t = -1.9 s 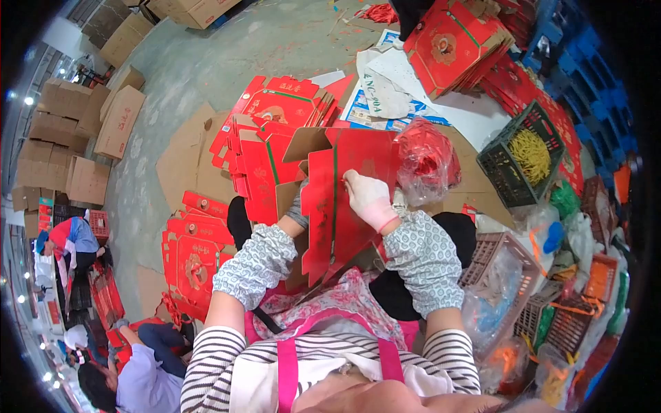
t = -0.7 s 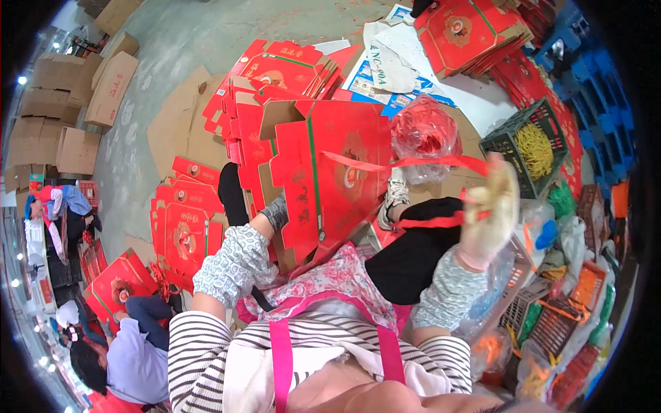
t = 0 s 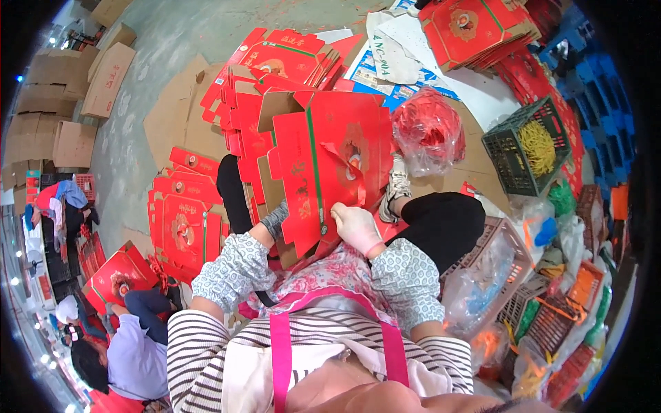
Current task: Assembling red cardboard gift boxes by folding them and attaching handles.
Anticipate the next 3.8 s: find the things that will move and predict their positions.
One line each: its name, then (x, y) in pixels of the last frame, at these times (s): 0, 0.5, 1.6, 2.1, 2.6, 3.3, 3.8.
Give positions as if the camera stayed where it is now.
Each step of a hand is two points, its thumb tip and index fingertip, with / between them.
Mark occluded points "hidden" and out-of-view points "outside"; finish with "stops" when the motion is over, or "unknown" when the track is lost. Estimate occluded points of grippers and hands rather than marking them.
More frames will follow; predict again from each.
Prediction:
red cardboard gift box: (333, 165) (338, 168) (334, 167) (336, 157) (313, 5) (318, 143) (322, 153)
red ribbon handle: (353, 176) (360, 178) (353, 177) (354, 169) (354, 47) hidden hidden
left hand: (301, 199)/(318, 199) (317, 204)/(325, 202) (323, 222)/(326, 210) (289, 153)/(307, 155) (252, 89)/(250, 60) (287, 165)/(297, 157) (281, 184)/(307, 146)
right hand: (336, 214)/(338, 213) (339, 210)/(341, 211) (336, 211)/(341, 207) (356, 201)/(355, 206) (460, 172)/(438, 175) (449, 144)/(433, 149) (437, 149)/(424, 146)

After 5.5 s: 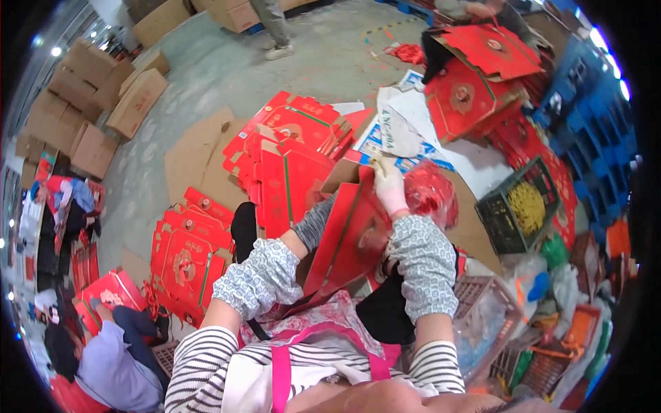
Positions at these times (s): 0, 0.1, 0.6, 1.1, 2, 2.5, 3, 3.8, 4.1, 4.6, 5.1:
red cardboard gift box: (349, 235) (348, 231) (349, 230) (348, 230) (344, 234) (343, 234) (335, 234) (344, 228) (345, 225) (342, 220) (343, 216)
red ribbon handle: hidden hidden hidden hidden (355, 213) (396, 204) (371, 196) (358, 220) (356, 224) (356, 217) (354, 216)
left hand: (354, 216)/(366, 204) (344, 211)/(355, 202) (328, 198)/(340, 202) (331, 195)/(338, 198) (335, 210)/(336, 206) (325, 219)/(327, 215) (315, 243)/(320, 247) (319, 251)/(324, 251) (330, 265)/(333, 258) (332, 266)/(333, 255) (335, 261)/(331, 251)
right hand: (377, 164)/(373, 162) (379, 166)/(375, 162) (356, 212)/(356, 212) (347, 212)/(353, 210) (363, 215)/(361, 214) (442, 202)/(435, 188) (402, 226)/(397, 221) (331, 259)/(336, 258) (336, 265)/(339, 248) (337, 265)/(343, 263) (339, 263)/(344, 261)

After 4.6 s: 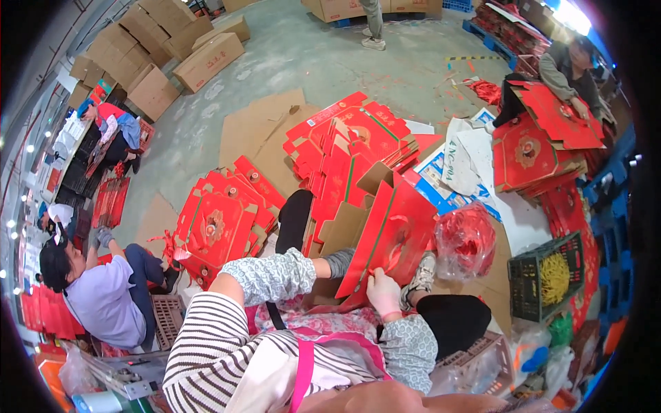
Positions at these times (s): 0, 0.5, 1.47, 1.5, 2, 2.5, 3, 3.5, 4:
red cardboard gift box: (390, 235) (393, 232) (395, 237) (394, 236) (324, 165) (186, 179) (220, 217) stops
red ribbon handle: hidden hidden hidden hidden hidden hidden hidden (467, 248) (489, 244)
left hand: (367, 277)/(371, 266) (370, 273)/(370, 262) (372, 240)/(375, 245) (374, 247)/(374, 250) (238, 189)/(241, 176) (183, 230)/(190, 225) (233, 231)/(235, 229) (245, 227)/(247, 226) (262, 216)/(266, 213)
right hand: (371, 277)/(377, 276) (374, 275)/(378, 275) (384, 277)/(384, 279) (383, 279)/(382, 281) (425, 262)/(419, 255) (460, 264)/(454, 259) (465, 259)/(465, 256) (466, 246)/(462, 251) (502, 243)/(495, 251)

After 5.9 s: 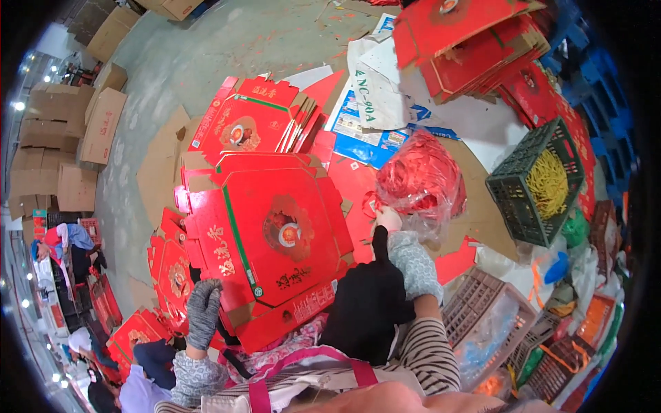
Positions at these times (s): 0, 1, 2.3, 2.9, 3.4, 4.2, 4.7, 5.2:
red cardboard gift box: (274, 240) (274, 240) (274, 240) (274, 240) (270, 230) (301, 256) (299, 248) (297, 247)
red ribbon handle: (372, 206) (282, 280) (332, 286) (337, 309) (335, 282) (339, 240) (316, 237) (300, 227)
left hand: (215, 292)/(216, 285) (289, 281)/(299, 274) (285, 337)/(297, 333) (287, 342)/(290, 327) (205, 196)/(196, 184) (243, 232)/(251, 225) (253, 249)/(259, 242) (258, 269)/(261, 255)
right hand: (386, 210)/(390, 212) (279, 283)/(266, 273) (348, 223)/(332, 220) (369, 219)/(355, 221) (347, 220)/(334, 222) (317, 236)/(310, 226) (297, 238)/(297, 234) (296, 229)/(297, 226)

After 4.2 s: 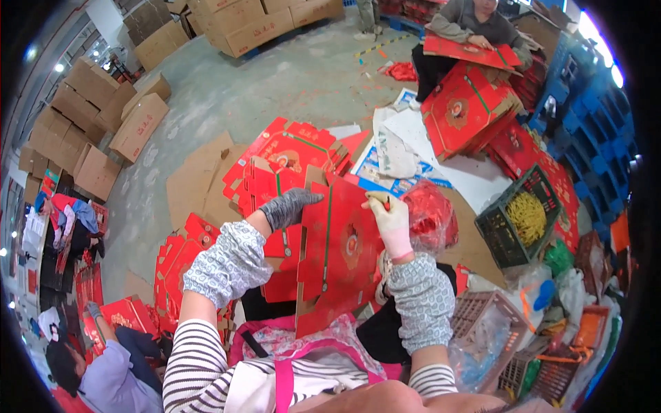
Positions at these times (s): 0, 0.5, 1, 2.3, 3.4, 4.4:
red cardboard gift box: (339, 250) (341, 246) (337, 246) (345, 255) (348, 261) (343, 257)
red ribbon handle: (386, 204) (365, 214) (348, 217) (350, 222) (353, 228) (356, 229)
left hand: (320, 197)/(323, 199) (318, 218)/(319, 218) (314, 240)/(316, 232) (327, 213)/(336, 215) (337, 226)/(342, 225) (331, 233)/(332, 227)
right hand: (374, 199)/(369, 195) (353, 212)/(352, 212) (346, 217)/(346, 218) (350, 222)/(351, 221) (345, 229)/(349, 226) (354, 225)/(350, 225)

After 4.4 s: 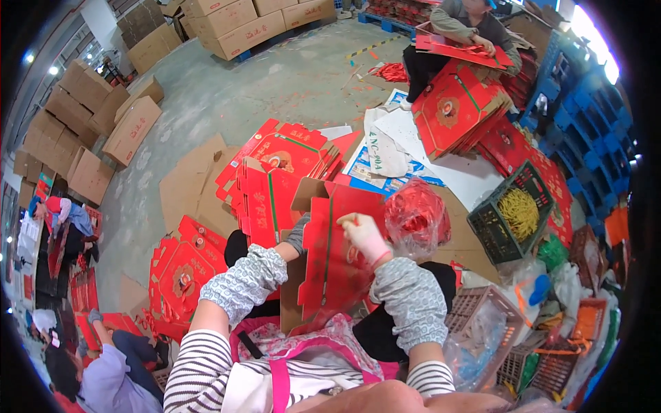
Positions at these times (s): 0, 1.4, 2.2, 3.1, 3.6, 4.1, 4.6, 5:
red ribbon handle: (349, 225) (357, 239) (419, 230) (342, 244) stops
left hand: (324, 230)/(326, 224) (303, 260)/(309, 255) (311, 266)/(319, 260) (314, 273)/(321, 271) (319, 292)/(322, 285) (317, 282)/(318, 277) (315, 282)/(316, 279) (309, 274)/(313, 274)
right hand: (347, 221)/(343, 220) (397, 260)/(394, 245) (496, 239)/(499, 216) (346, 273)/(344, 268) (335, 282)/(335, 281) (330, 279)/(331, 278) (333, 281)/(333, 280) (330, 285)/(331, 280)

